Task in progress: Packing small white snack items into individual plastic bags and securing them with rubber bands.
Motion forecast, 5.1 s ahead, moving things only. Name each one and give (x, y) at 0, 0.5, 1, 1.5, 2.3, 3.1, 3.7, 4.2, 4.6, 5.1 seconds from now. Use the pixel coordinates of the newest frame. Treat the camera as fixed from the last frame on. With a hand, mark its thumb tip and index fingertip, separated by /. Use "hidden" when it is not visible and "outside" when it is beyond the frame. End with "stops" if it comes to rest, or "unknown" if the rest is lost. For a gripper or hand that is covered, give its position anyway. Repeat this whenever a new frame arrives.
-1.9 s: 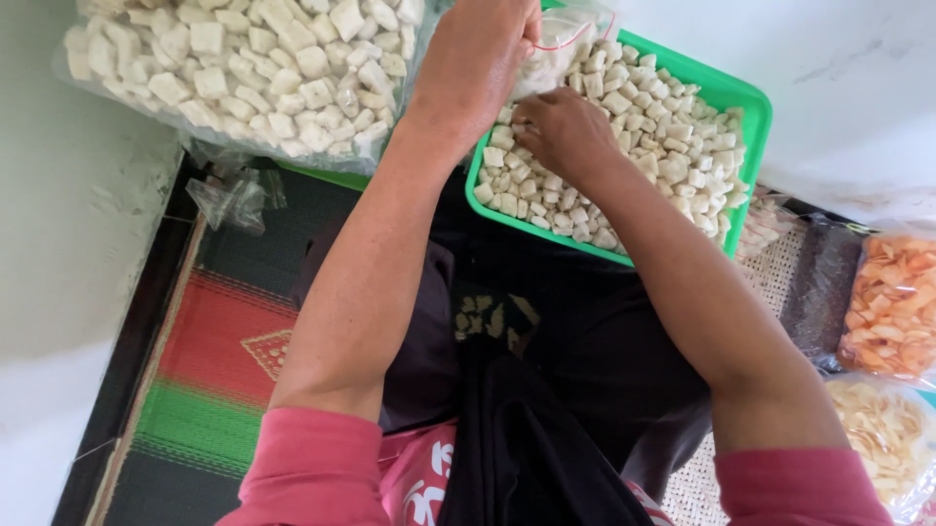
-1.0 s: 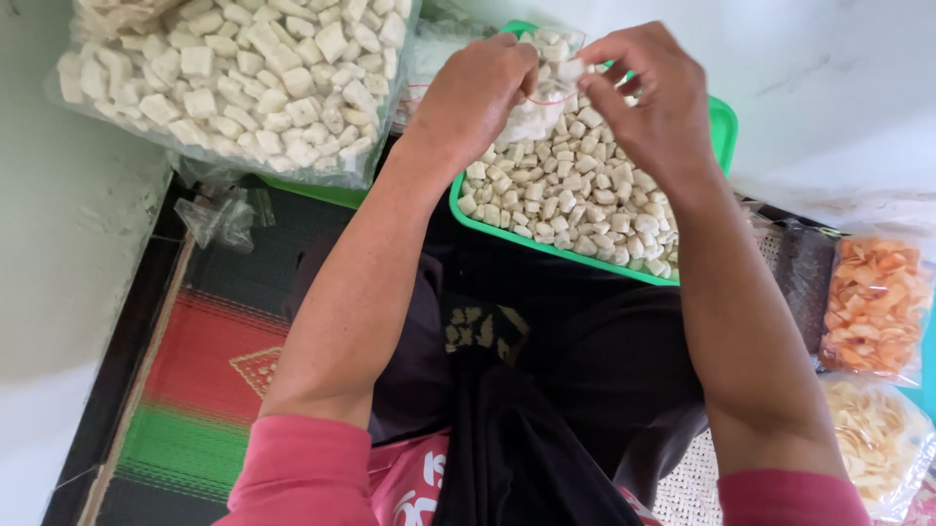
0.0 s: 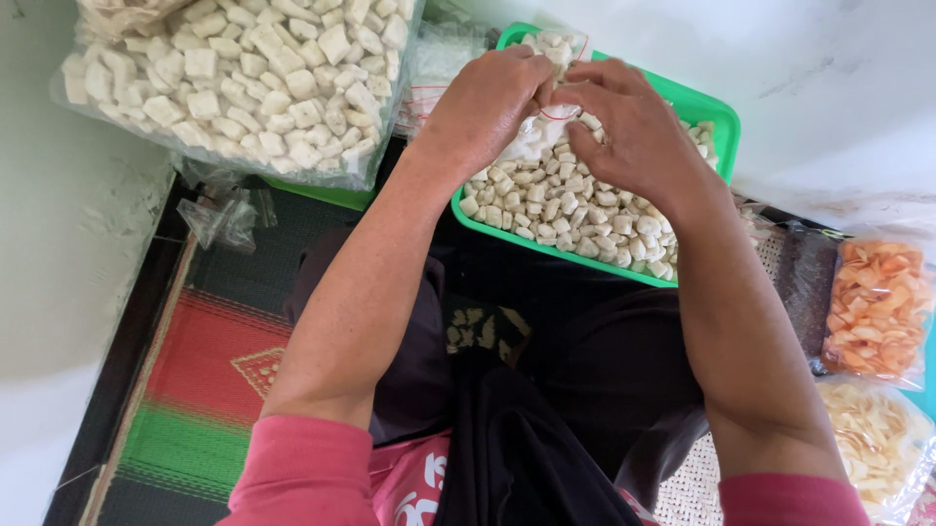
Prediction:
small clear zip bag with red seal: (540, 133) (542, 138) (546, 141) (572, 141) (827, 209) (759, 270) hidden hidden hidden hidden
left hand: (529, 104)/(534, 113) (512, 112)/(536, 119) (556, 110)/(555, 104) (591, 102)/(614, 60) (579, 73)/(601, 48) (554, 77)/(555, 54) (543, 43)/(547, 17) outside outside outside
right hand: (573, 124)/(547, 102) (570, 124)/(552, 105) (577, 118)/(574, 114) (603, 116)/(609, 104) (883, 217)/(884, 223) (784, 276)/(775, 275) (762, 263)/(765, 248) (863, 140)/(853, 129) (500, 61)/(495, 75) (443, 59)/(440, 66)

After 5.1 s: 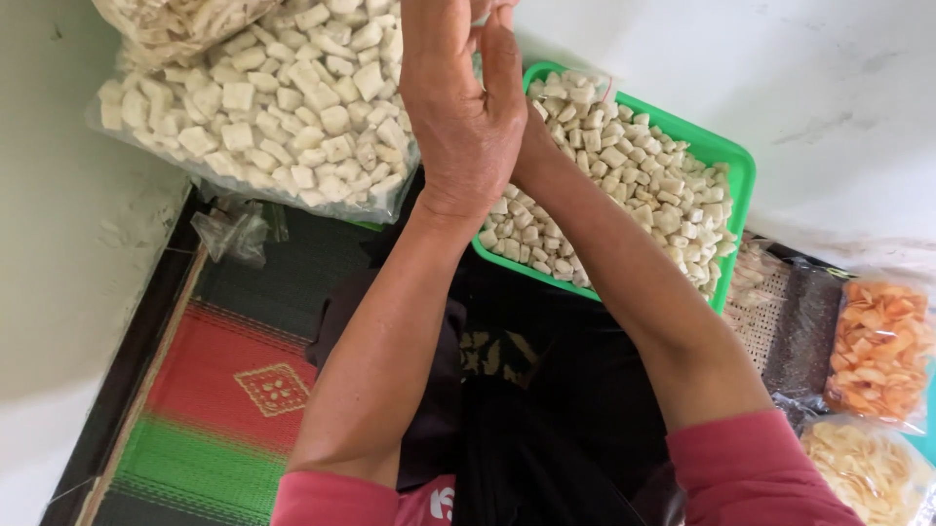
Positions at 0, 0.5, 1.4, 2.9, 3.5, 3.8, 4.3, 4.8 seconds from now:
small clear zip bag with red seal: hidden hidden hidden hidden (523, 62) (571, 104) (588, 176) (600, 208)
left hand: (494, 16)/outside (487, 23)/outside (484, 15)/outside (483, 16)/outside (509, 26)/outside (568, 78)/(531, 17) (611, 157)/(600, 160) (626, 194)/(579, 180)
right hand: (480, 109)/(476, 115) (512, 157)/(510, 158) (527, 181)/(528, 172) (472, 107)/(479, 82) (537, 57)/(545, 60) (595, 84)/(596, 97) (630, 167)/(628, 166) (655, 178)/(639, 163)

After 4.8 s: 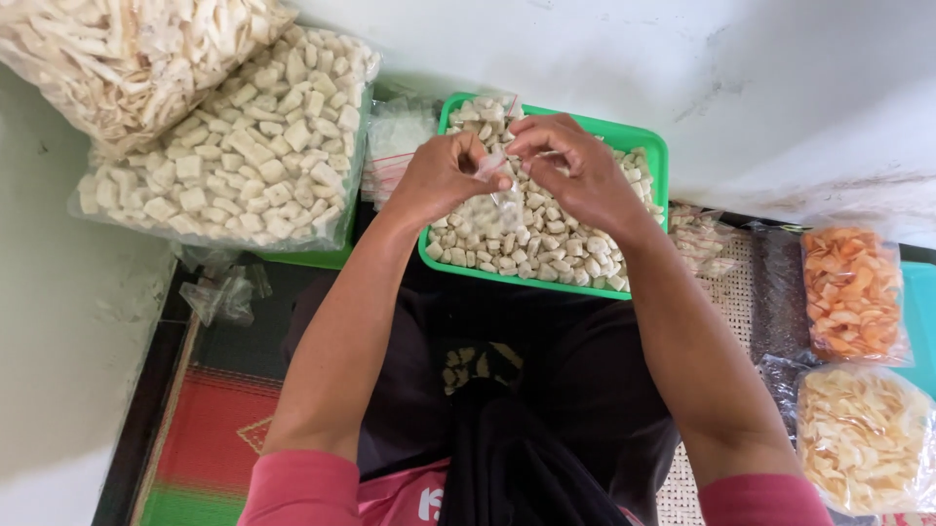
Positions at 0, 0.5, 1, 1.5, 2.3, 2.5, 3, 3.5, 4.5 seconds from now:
small clear zip bag with red seal: (494, 196) (475, 189) (479, 169) (481, 196) (494, 149) (493, 153) (492, 150) (444, 112) (448, 112)
left hand: (515, 181)/(475, 177) (479, 163)/(494, 170) (498, 162)/(468, 160) (511, 178)/(475, 169) (483, 175)/(480, 123) (487, 150)/(499, 121) (483, 130)/(476, 130) (410, 100)/(413, 99) (414, 101)/(418, 99)
right hand: (527, 162)/(511, 152) (498, 154)/(492, 158) (516, 149)/(496, 138) (513, 180)/(517, 176) (521, 132)/(509, 131) (512, 137)/(493, 134) (515, 123)/(507, 126) (486, 135)/(474, 132) (481, 168)/(470, 153)

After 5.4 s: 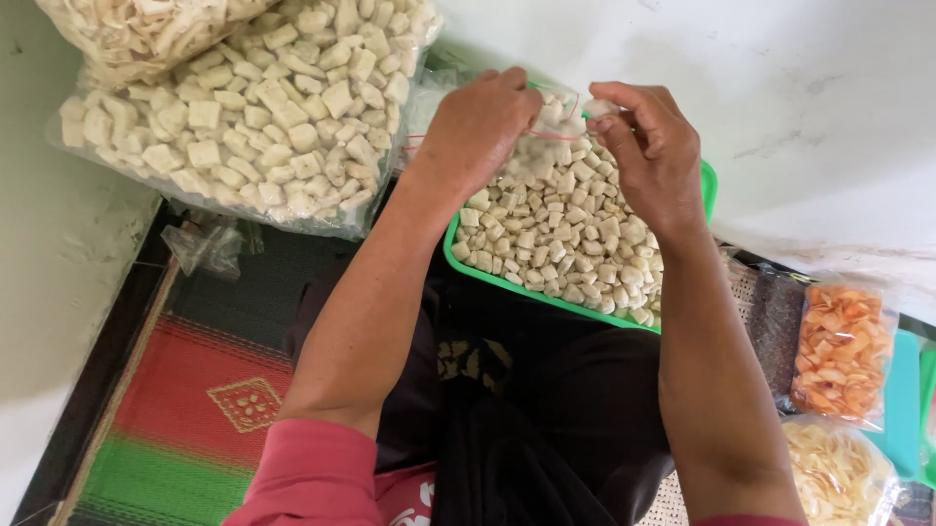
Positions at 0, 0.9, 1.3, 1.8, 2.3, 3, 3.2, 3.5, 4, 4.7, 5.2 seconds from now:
small clear zip bag with red seal: (541, 150) (542, 170) (542, 173) (543, 176) (541, 178) (513, 136) (507, 132) (506, 134) (513, 135) (534, 170) (533, 172)
small white snack piece: (600, 108) (569, 139) (561, 149) (559, 150) (545, 180) (502, 160) (497, 154) (496, 157) (502, 159) (522, 191) (518, 190)
small white snack piece: hidden hidden hidden hidden hidden hidden hidden hidden (526, 168) (563, 132) (552, 151)
left hand: (515, 124)/(516, 124) (517, 147)/(532, 141) (515, 144)/(537, 132) (519, 143)/(538, 137) (534, 146)/(542, 138) (478, 107)/(485, 94) (477, 97)/(481, 99) (477, 96)/(484, 102) (483, 100)/(489, 108) (509, 137)/(521, 138) (506, 138)/(523, 137)
right hand: (606, 115)/(597, 90) (575, 146)/(564, 127) (577, 154)/(556, 135) (587, 149)/(566, 138) (597, 181)/(546, 170) (574, 137)/(550, 126) (511, 160)/(505, 151) (492, 177)/(486, 162) (534, 165)/(519, 164) (572, 136)/(577, 124) (574, 147)/(558, 150)

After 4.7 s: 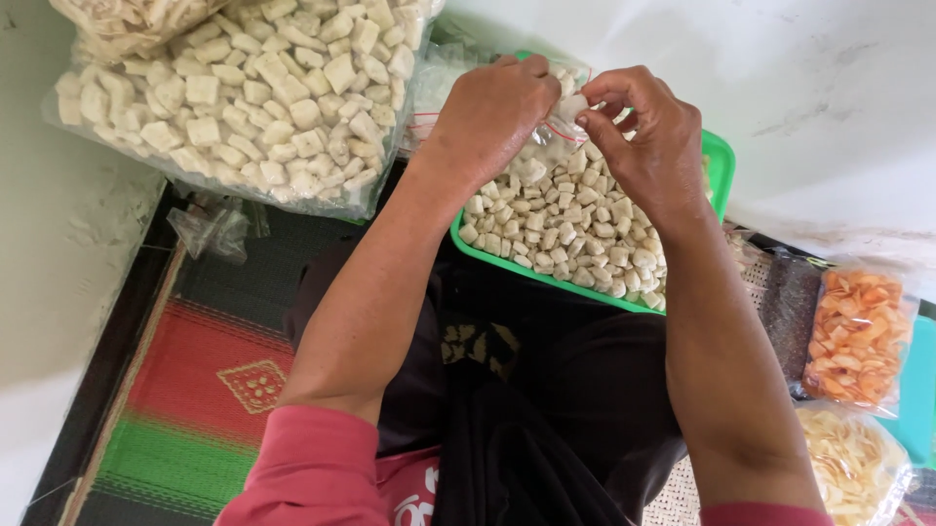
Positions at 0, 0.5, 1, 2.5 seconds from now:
small white snack piece: (573, 107) (562, 127) (538, 148) (538, 149)
left hand: (516, 114)/(529, 114) (513, 115)/(532, 113) (524, 104)/(530, 91) (507, 104)/(523, 101)
right hand: (583, 111)/(588, 98) (584, 123)/(568, 127) (612, 136)/(557, 111) (601, 97)/(607, 96)

